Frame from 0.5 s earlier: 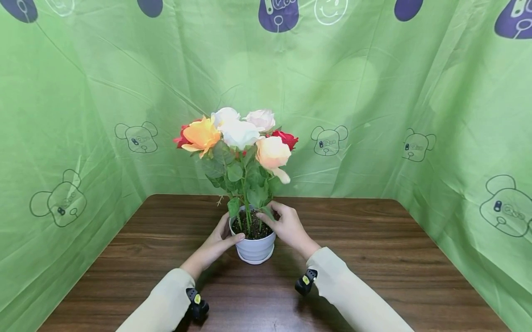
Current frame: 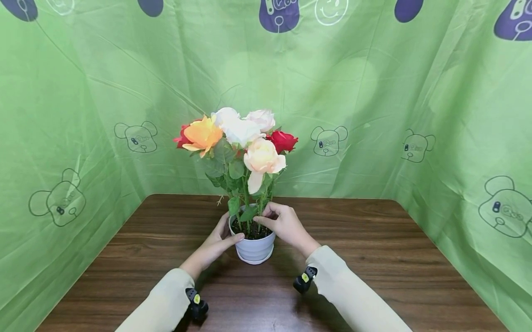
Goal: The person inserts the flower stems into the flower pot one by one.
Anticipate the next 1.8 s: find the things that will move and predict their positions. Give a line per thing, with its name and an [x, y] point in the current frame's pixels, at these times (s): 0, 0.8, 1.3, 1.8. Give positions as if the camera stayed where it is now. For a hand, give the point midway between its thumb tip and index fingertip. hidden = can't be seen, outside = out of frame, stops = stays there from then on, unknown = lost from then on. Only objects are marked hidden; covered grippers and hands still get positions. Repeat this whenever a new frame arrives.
peach artificial rose: [262, 172] [272, 172] [273, 172] [276, 174]

